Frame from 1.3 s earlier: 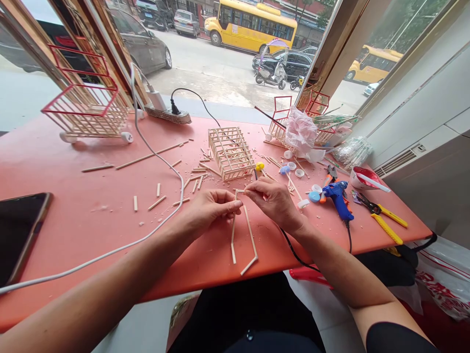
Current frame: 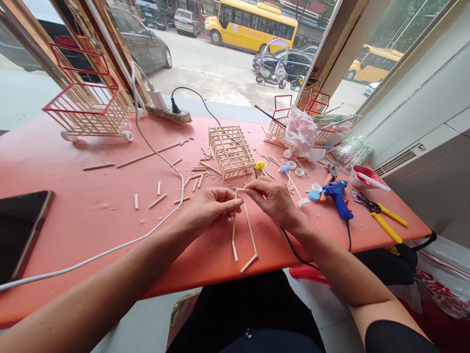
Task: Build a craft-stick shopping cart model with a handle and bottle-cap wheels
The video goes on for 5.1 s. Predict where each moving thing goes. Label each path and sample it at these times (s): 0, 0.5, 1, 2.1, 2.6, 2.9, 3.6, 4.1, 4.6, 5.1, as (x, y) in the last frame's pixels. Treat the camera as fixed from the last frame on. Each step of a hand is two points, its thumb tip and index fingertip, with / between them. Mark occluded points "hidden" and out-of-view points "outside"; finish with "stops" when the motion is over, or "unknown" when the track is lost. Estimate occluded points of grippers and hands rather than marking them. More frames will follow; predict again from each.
left hand: (249, 202)/(239, 207) (248, 202)/(238, 190) (246, 202)/(244, 190) (247, 202)/(237, 190) stops

